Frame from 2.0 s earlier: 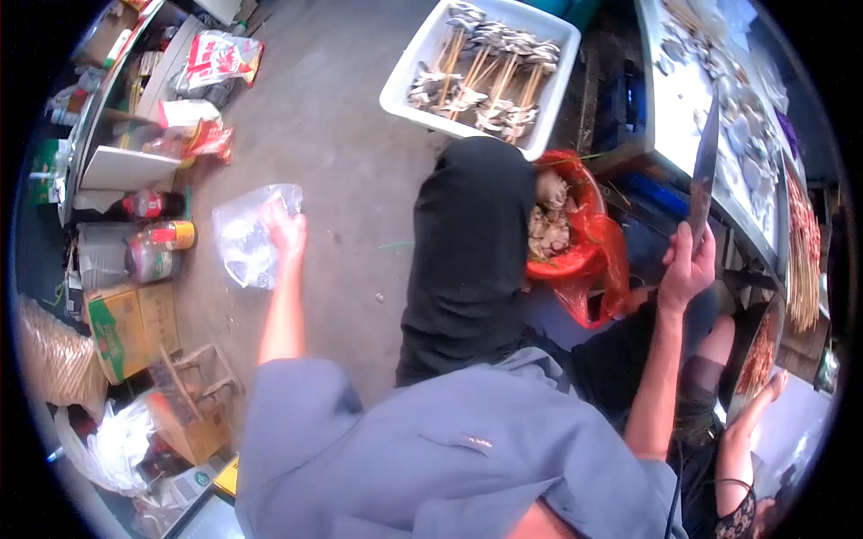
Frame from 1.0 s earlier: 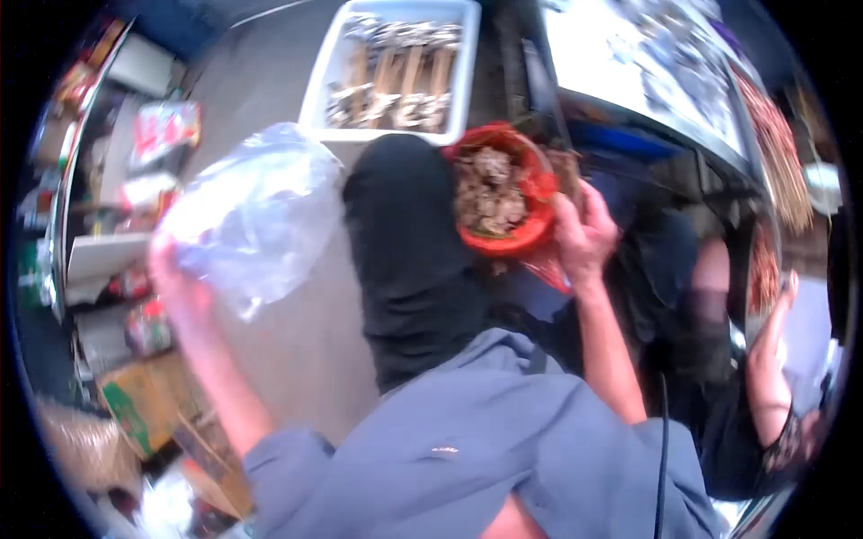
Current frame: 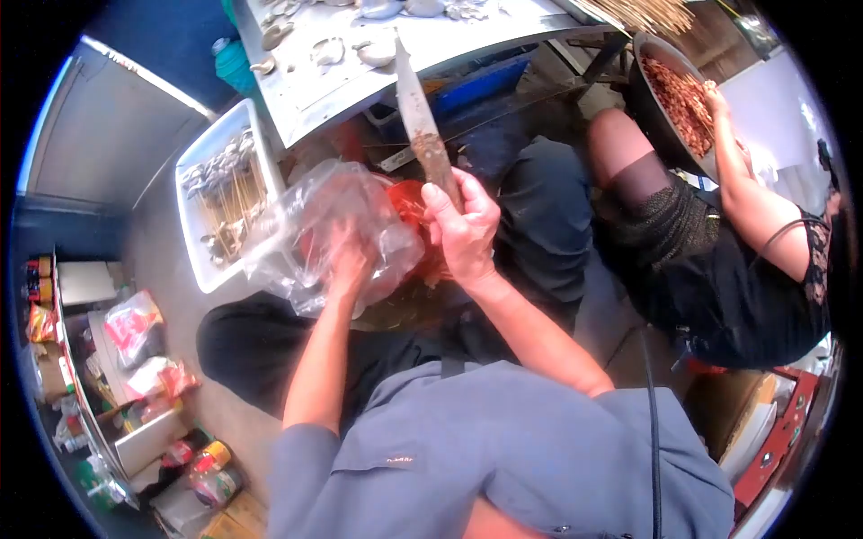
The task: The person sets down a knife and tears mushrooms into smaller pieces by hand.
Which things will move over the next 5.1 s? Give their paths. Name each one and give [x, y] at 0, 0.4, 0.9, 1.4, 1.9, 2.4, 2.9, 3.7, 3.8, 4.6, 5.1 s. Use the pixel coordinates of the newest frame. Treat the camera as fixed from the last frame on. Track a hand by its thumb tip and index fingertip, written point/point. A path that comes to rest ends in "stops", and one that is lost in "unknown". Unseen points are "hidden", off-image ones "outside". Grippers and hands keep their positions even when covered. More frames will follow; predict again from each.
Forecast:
knife with wooden handle: [423, 132] [384, 162] [381, 163] [387, 165] [400, 146] [521, 50] [535, 10] hidden hidden hidden hidden
clear plastic bag: [334, 236] [337, 235] [339, 233] [349, 239] [361, 238] [362, 248] [362, 248] [362, 248] [362, 248] [349, 255] [349, 240]
left hand: [366, 240]/[352, 215] [369, 227]/[366, 219] [357, 227]/[349, 201] [377, 221]/[361, 197] [370, 221]/[369, 202] [357, 187]/[356, 173] [357, 201]/[359, 178] [377, 201]/[393, 171] [407, 216]/[427, 186] [365, 230]/[372, 223] [389, 254]/[396, 237]
right hand: [428, 186]/[433, 173] [403, 211]/[413, 190] [396, 215]/[400, 198] [402, 217]/[407, 202] [416, 205]/[421, 191] [523, 98]/[527, 93] [550, 35]/[561, 26] [531, 28]/[543, 17] [525, 51]/[544, 20] [494, 104]/[488, 104] [479, 144]/[478, 141]

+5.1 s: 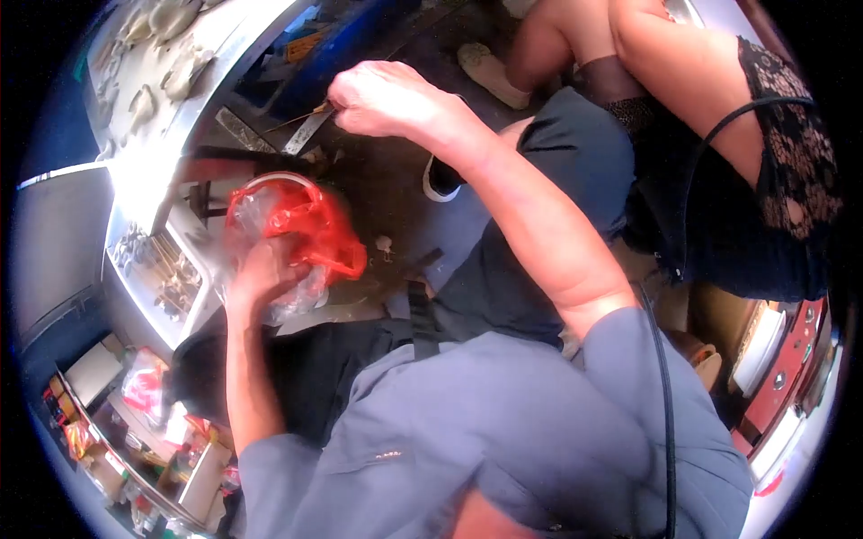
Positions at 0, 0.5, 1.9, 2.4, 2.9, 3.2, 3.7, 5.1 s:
small pale oyster mushroom: hidden [371, 104] [364, 130] [249, 204] [128, 155] [120, 110] [147, 22] hidden
large grey oyster mushroom: [185, 74] [185, 74] [185, 74] [185, 74] [185, 74] [185, 74] [185, 74] [133, 107]
left hand: [305, 267]/[308, 242] [292, 268]/[289, 231] [271, 264]/[263, 230] [253, 216]/[247, 194] [125, 153]/[127, 133] [118, 101]/[120, 88] [107, 86]/[109, 71] [100, 121]/[110, 113]
right hand: [347, 114]/[349, 108] [392, 154]/[395, 154] [370, 133]/[377, 130] [272, 201]/[283, 193] [143, 142]/[151, 132] [111, 104]/[115, 98] [140, 31]/[146, 33] [110, 102]/[121, 93]

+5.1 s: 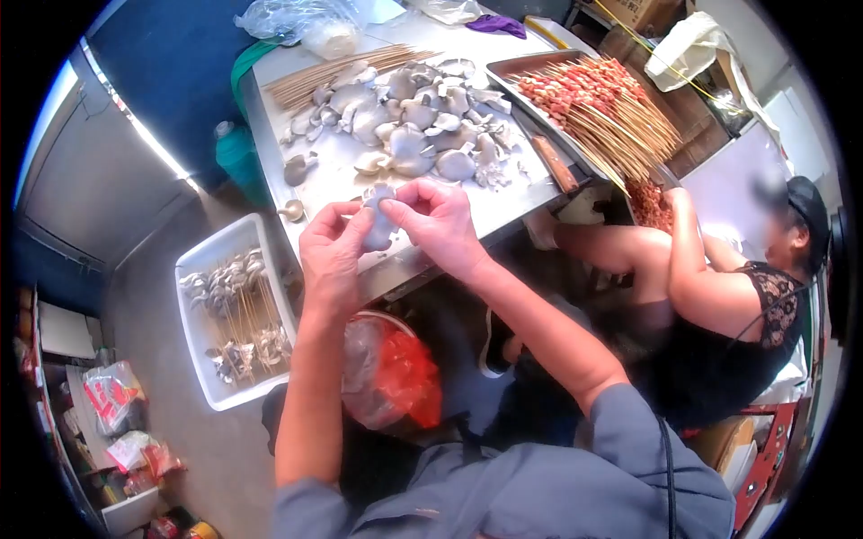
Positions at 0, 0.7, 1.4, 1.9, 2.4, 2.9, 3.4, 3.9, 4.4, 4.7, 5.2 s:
large grey oyster mushroom: [378, 216] [359, 224] [390, 226] [394, 260] [351, 216] hidden hidden hidden hidden hidden hidden
cream oyster mushroom: [364, 210] [364, 210] [364, 210] [364, 210] [364, 210] [365, 213] [377, 230] [361, 220] hidden hidden hidden
tiny stemmed oyster mushroom: [291, 210] [291, 210] [291, 210] [291, 210] [291, 210] [291, 210] [291, 210] [291, 210] [294, 202] [356, 218] [356, 218]
left hand: [365, 208]/[368, 206] [345, 205]/[349, 205] [362, 211]/[367, 204] [385, 238]/[382, 244] [334, 199]/[344, 199] [361, 211]/[354, 186] [379, 223]/[381, 219] [358, 209]/[359, 201] [283, 204]/[282, 185] [334, 197]/[332, 187] [312, 168]/[295, 163]
right hand: [386, 205]/[389, 202] [424, 183]/[421, 183] [405, 213]/[406, 210] [399, 241]/[397, 234] [428, 193]/[429, 188] [429, 198]/[436, 173] [391, 237]/[388, 226] [411, 213]/[408, 210] [421, 207]/[425, 185] [425, 207]/[424, 193] [442, 203]/[440, 186]

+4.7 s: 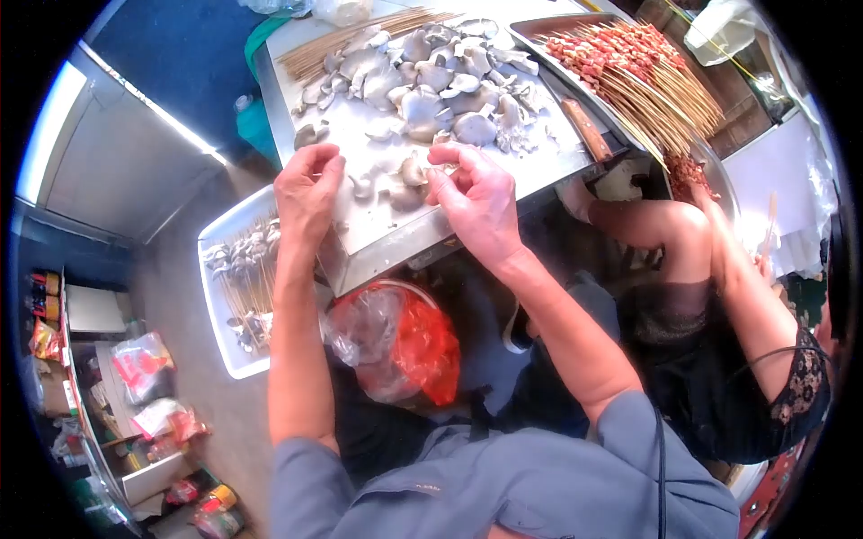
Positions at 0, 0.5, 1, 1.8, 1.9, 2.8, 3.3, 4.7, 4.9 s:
dark grey oyster mushroom: [310, 135] [312, 136] [388, 164] [410, 185] [403, 186] [466, 142] hidden hidden hidden
broad grey oyster mushroom: [423, 113] [423, 113] [423, 113] [423, 113] [423, 113] [423, 113] [423, 113] [407, 156] [400, 167]
left hand: [342, 166]/[340, 155] [319, 138]/[302, 133] [386, 174]/[391, 151] [399, 188]/[399, 186] [392, 180]/[391, 180] [388, 132]/[376, 134] [368, 148]/[375, 128] [423, 157]/[419, 143] [412, 167]/[409, 152]
right hand: [433, 174]/[433, 160] [450, 170]/[448, 152] [437, 171]/[439, 151] [411, 193]/[408, 182] [412, 186]/[408, 182] [461, 150]/[462, 126] [456, 157]/[451, 146] [444, 157]/[437, 151] [432, 166]/[430, 167]

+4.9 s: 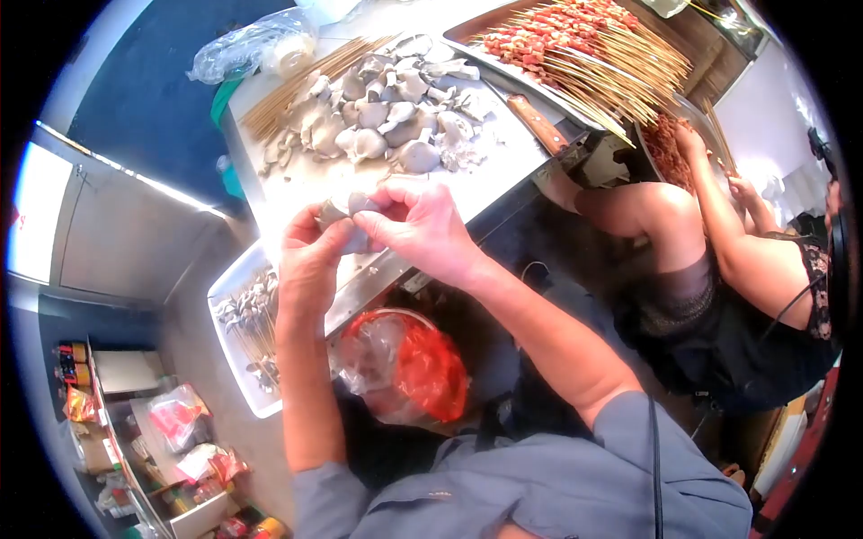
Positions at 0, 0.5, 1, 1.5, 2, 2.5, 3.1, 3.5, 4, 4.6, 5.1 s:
broad grey oyster mushroom: [348, 216] [307, 228] [335, 220] [350, 221] [341, 233] hidden hidden hidden hidden hidden hidden
left hand: [346, 220]/[344, 205] [305, 221]/[309, 206] [326, 238]/[322, 217] [330, 234]/[333, 237] [304, 219]/[318, 222] [332, 210]/[324, 190] [175, 449]/[154, 448] unknown
right hand: [362, 216]/[363, 216] [377, 172]/[380, 182] [339, 241]/[343, 227] [345, 237]/[341, 233] [359, 197]/[360, 199] [369, 183]/[372, 189] [369, 210]/[366, 181] unknown

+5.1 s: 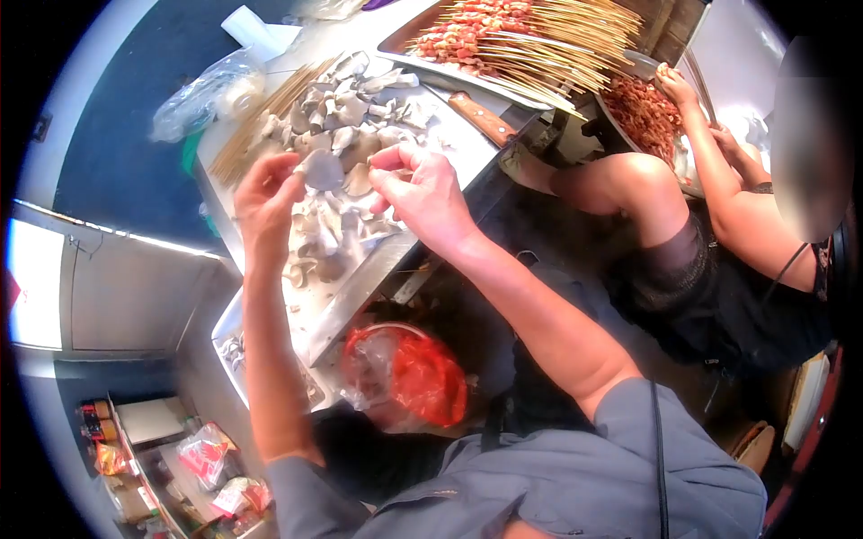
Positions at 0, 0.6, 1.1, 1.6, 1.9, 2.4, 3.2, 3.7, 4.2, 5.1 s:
round grey oyster mushroom: [321, 170] [339, 218] [332, 249] [354, 190] hidden hidden hidden hidden hidden hidden
thick-stemmed oyster mushroom: hidden [385, 160] [385, 160] [385, 160] [385, 159] [385, 157] [379, 145] [301, 233] [283, 265] [288, 274]
left hand: [300, 175]/[299, 160] [305, 232]/[310, 219] [304, 255]/[309, 257] [263, 237]/[270, 231] [275, 241]/[271, 225] [283, 249]/[277, 233] [319, 251]/[305, 230] [327, 251]/[293, 221] [268, 259]/[271, 243] [277, 257]/[284, 249]
right hand: [371, 172]/[371, 170] [329, 230]/[333, 223] [315, 264]/[319, 260] [333, 215]/[336, 194] [357, 190]/[362, 159] [378, 138]/[395, 125] [390, 116]/[398, 111] [325, 195]/[326, 192] [301, 246]/[306, 235] [307, 256]/[305, 255]

